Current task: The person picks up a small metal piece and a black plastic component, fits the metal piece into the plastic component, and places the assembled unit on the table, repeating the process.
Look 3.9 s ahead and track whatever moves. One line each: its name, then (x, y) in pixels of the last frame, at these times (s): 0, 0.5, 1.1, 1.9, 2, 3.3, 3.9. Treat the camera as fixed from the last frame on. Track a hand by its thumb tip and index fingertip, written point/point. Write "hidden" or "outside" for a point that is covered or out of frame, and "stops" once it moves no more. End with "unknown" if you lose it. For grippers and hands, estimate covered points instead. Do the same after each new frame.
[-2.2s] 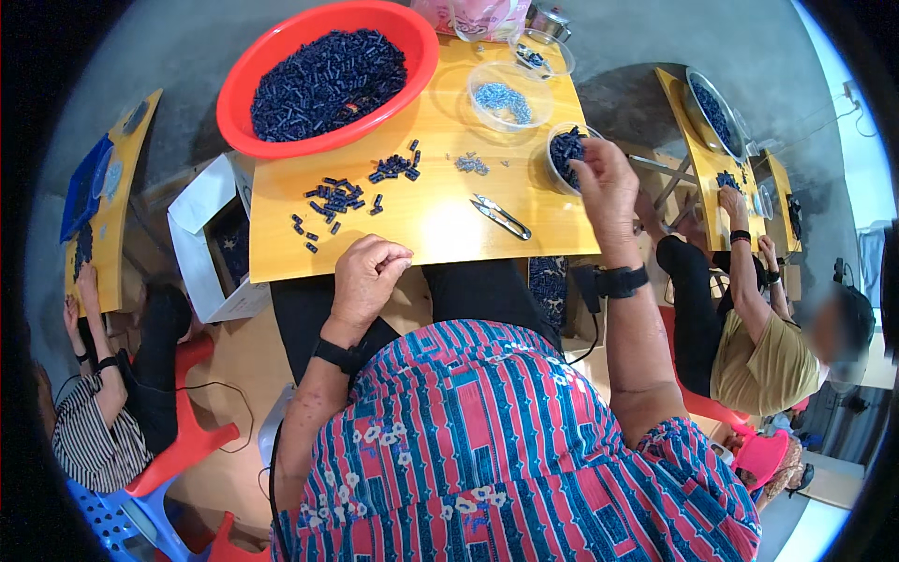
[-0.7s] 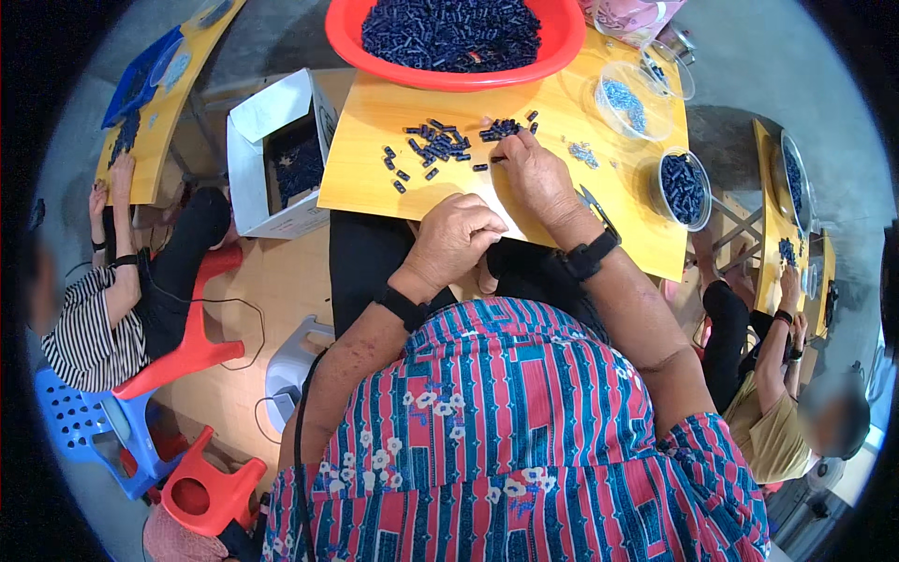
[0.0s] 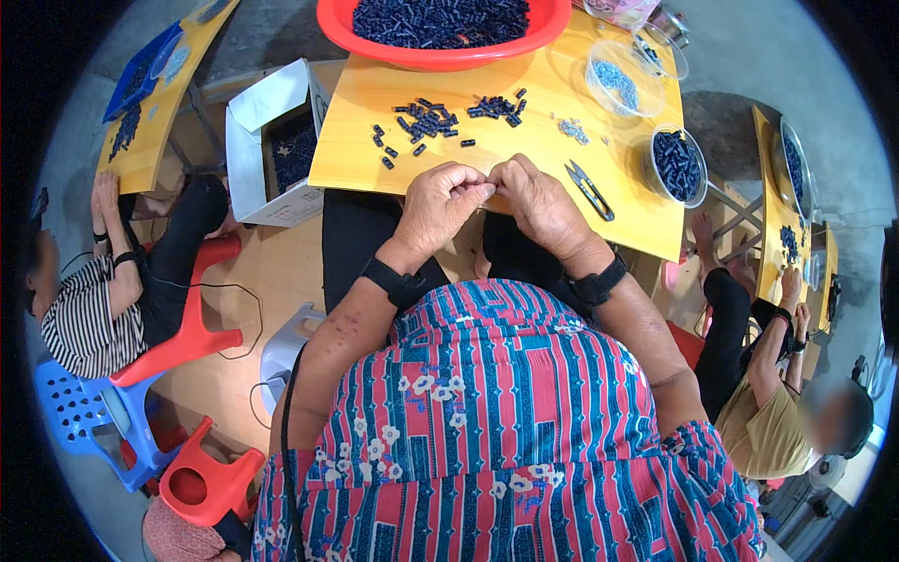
small dark plastic component: (488, 161) (487, 180) (496, 190) (495, 193) (495, 193) (497, 186) (497, 177)
tiny metal piece: hidden hidden hidden hidden hidden (538, 156) (496, 171)
right hand: (500, 192)/(496, 181) (493, 188)/(488, 177) (535, 177)/(532, 166) (589, 158)/(587, 155) (590, 159)/(587, 155) (546, 157)/(545, 150) (501, 170)/(499, 173)

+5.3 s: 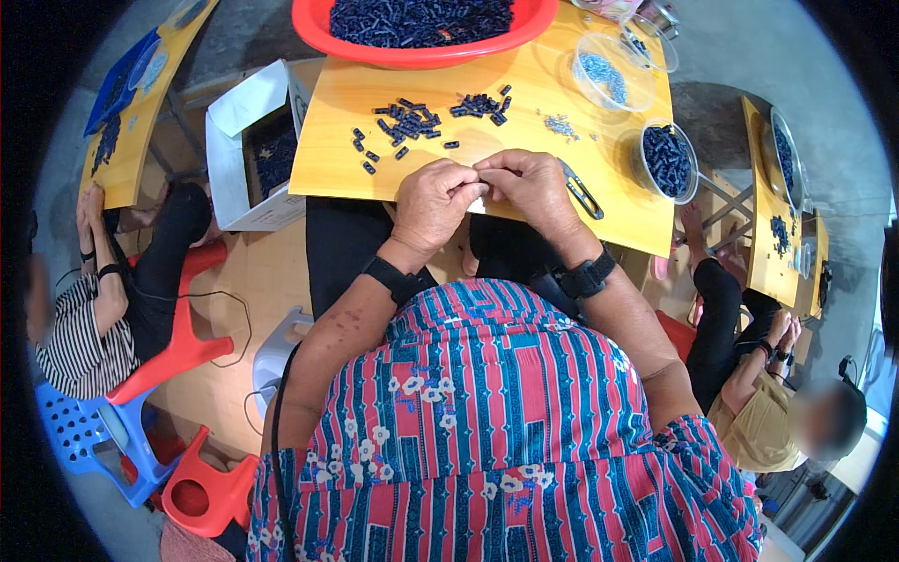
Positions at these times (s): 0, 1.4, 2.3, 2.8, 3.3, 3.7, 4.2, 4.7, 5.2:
right hand: (483, 172)/(479, 172) (490, 171)/(483, 170) (498, 178)/(491, 171) (497, 187)/(491, 181) (522, 135)/(521, 126) (514, 117)/(512, 104) (526, 124)/(524, 121) (513, 174)/(509, 168) (501, 177)/(500, 168)

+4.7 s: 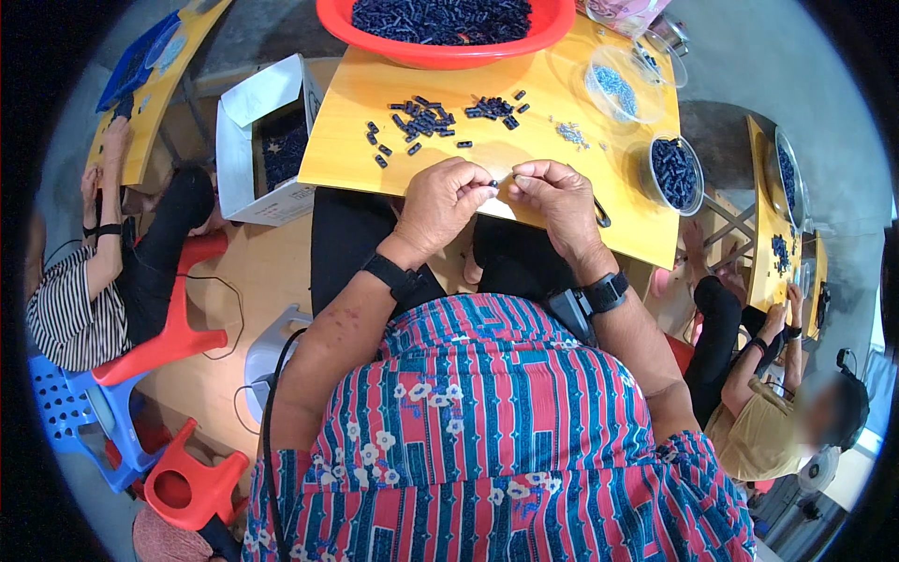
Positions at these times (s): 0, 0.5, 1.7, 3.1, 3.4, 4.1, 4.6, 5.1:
left hand: (490, 192)/(482, 184) (489, 191)/(482, 184) (491, 193)/(484, 186) (489, 188)/(483, 182) (490, 188)/(484, 182) (498, 200)/(492, 192) (495, 223)/(491, 204) (498, 225)/(492, 200)
right hand: (520, 178)/(516, 172) (509, 181)/(507, 172) (509, 183)/(509, 177) (508, 185)/(501, 176) (506, 187)/(500, 177) (514, 160)/(503, 138) (441, 237)/(431, 159) (449, 259)/(420, 173)

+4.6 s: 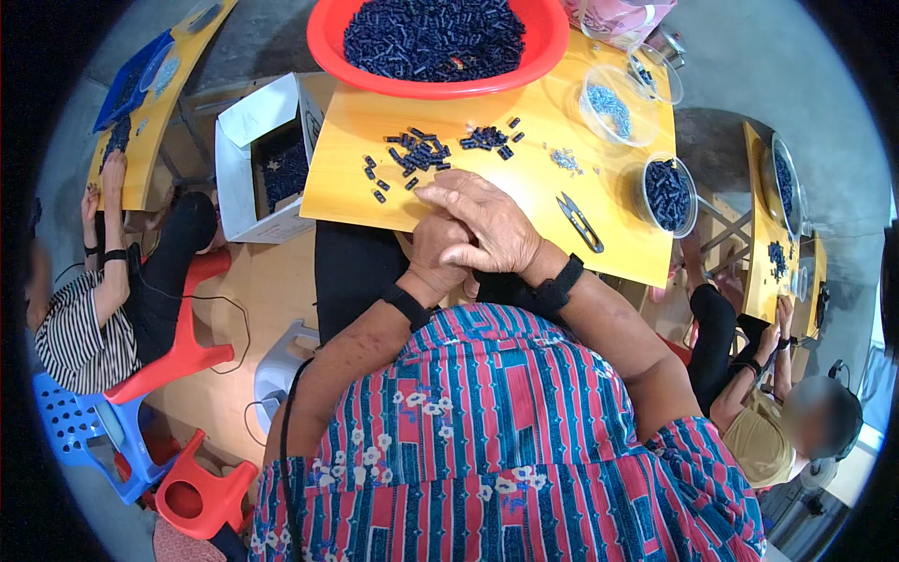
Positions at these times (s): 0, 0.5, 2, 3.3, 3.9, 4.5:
right hand: (435, 269)/(423, 192) (443, 287)/(413, 207) (435, 303)/(413, 228) (444, 313)/(424, 236) (447, 316)/(423, 234) (461, 235)/(450, 192)

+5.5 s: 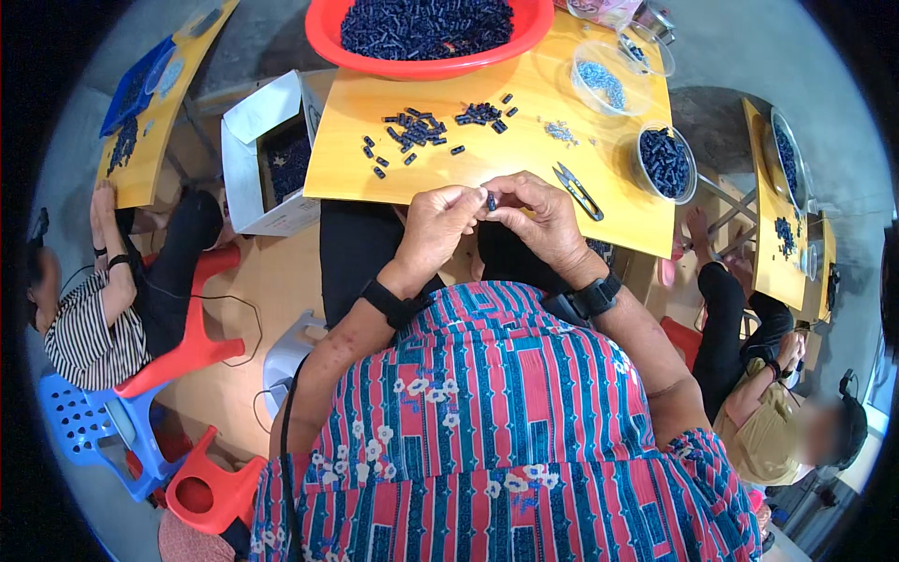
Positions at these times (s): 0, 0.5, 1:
small dark plastic component: (490, 201) (523, 177) (678, 167)
left hand: (487, 197)/(492, 204) (458, 196)/(471, 199) (455, 296)/(474, 287)
right hand: (492, 217)/(488, 188) (521, 191)/(525, 167) (672, 172)/(685, 164)

